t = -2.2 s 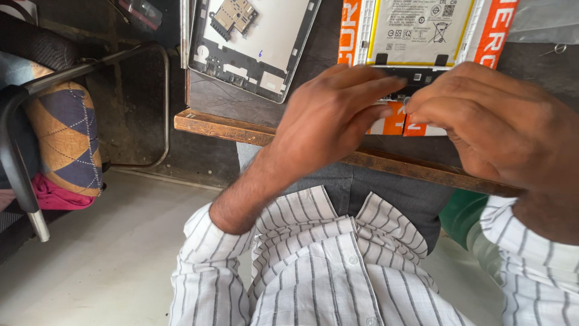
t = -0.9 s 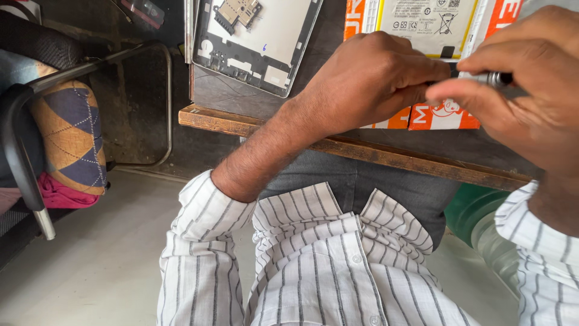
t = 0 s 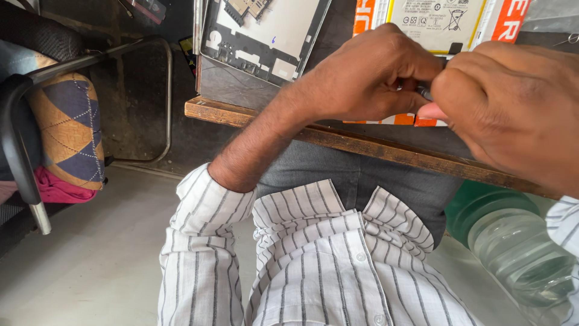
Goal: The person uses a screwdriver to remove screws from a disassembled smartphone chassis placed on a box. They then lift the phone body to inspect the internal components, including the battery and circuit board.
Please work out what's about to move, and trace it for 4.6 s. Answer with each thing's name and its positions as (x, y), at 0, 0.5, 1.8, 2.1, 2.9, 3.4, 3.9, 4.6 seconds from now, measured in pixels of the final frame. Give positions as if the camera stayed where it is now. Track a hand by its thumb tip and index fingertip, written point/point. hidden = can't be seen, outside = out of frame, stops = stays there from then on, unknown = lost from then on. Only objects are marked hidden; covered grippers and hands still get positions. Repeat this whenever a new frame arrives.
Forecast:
silver precision screwdriver: (429, 92) (434, 82) (484, 65) (498, 66) (515, 56) (528, 48) (533, 74) (500, 79)
left hand: (427, 105)/(435, 85) (440, 104)/(432, 73) (458, 102)/(455, 70) (453, 24)/(442, 35) (410, 40)/(411, 27) outside (397, 99)/(389, 93) (401, 111)/(386, 107)
right hand: (426, 119)/(466, 100) (468, 95)/(450, 73) (477, 83)/(481, 69) (523, 65)/(528, 66) unknown

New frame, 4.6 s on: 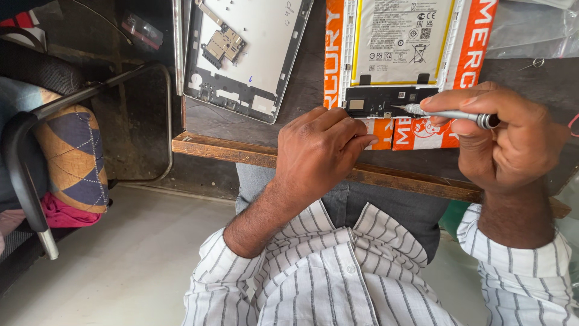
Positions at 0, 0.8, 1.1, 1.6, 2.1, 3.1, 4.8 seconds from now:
silver precision screwdriver: (449, 113) (418, 107) (417, 102) (410, 104) (430, 97) (420, 105) (511, 94)
left hand: (371, 138)/(357, 134) (400, 118)/(414, 99) (411, 120)/(420, 83) (409, 122)/(412, 98) (411, 119)/(422, 98) (417, 127)/(420, 101) outside
right hand: (453, 125)/(471, 99) (433, 138)/(425, 94) (467, 121)/(432, 92) (461, 127)/(429, 100) (437, 125)/(437, 80) (430, 118)/(433, 98) (559, 93)/(544, 91)

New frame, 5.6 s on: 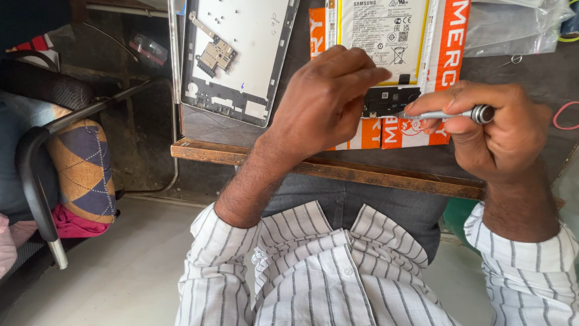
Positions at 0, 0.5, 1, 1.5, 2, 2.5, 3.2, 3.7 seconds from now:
silver precision screwdriver: (445, 114) (433, 117) (427, 117) (410, 117) (404, 106) (392, 112) (397, 108) (394, 111)
left hand: (353, 94)/(385, 73) (348, 89)/(380, 66) (346, 89)/(378, 67) (363, 113)/(394, 91) (390, 117)/(397, 100) (391, 121)/(396, 106) (397, 129)/(397, 101) (390, 131)/(387, 104)
right hand: (451, 122)/(459, 94) (436, 128)/(444, 98) (433, 126)/(441, 97) (411, 129)/(423, 109) (405, 135)/(406, 91) (431, 143)/(395, 115) (415, 134)/(405, 104) (410, 124)/(401, 107)

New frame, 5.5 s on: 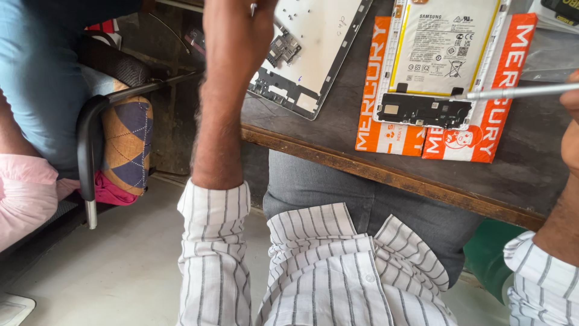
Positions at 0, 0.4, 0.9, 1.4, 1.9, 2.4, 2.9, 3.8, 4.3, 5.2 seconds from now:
silver precision screwdriver: hidden (530, 103) (494, 107) (487, 108) (461, 111) (473, 103) (473, 103) (492, 125) (429, 170) (542, 104)

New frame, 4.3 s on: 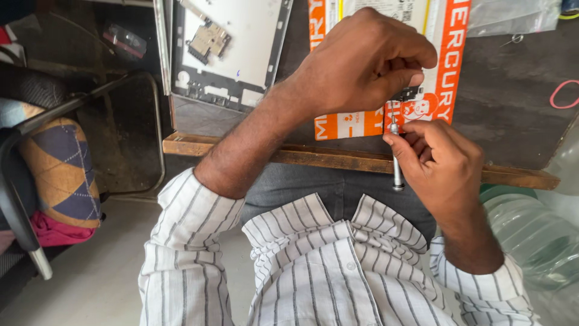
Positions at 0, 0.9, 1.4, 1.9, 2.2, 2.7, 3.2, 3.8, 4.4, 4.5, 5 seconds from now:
silver precision screwdriver: (396, 156) (500, 74) (461, 85) (458, 84) (457, 86) (454, 76) (494, 64) (464, 65) (503, 87) (507, 86) (481, 87)
left hand: (419, 79)/(424, 63) (420, 94)/(436, 73) (424, 96)/(434, 76) (421, 92)/(432, 71) (423, 94)/(432, 73) (417, 101)/(418, 75) (402, 95)/(406, 63) outside (334, 9)/outside (400, 33)/(403, 16) (418, 77)/(441, 62)
right hand: (388, 135)/(409, 127) (483, 83)/(507, 70) (457, 90)/(482, 71) (453, 89)/(477, 73) (443, 90)/(466, 74) (440, 84)/(478, 52) (518, 64)/(504, 67) (507, 75)/(486, 77) (535, 95)/(547, 73) (524, 90)/(548, 67) (491, 97)/(517, 72)

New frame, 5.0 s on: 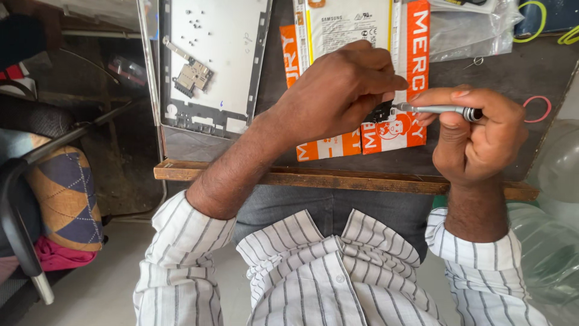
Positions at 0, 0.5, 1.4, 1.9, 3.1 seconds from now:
silver precision screwdriver: (436, 109) (432, 109) (423, 108) (410, 103) (401, 100)
left hand: (381, 100)/(400, 86) (382, 106)/(402, 98) (382, 109)/(399, 98) (385, 110)/(405, 97) (395, 116)/(396, 92)
right hand: (445, 118)/(467, 93) (438, 116)/(460, 91) (429, 116)/(450, 94) (409, 103)/(425, 85) (422, 116)/(409, 88)

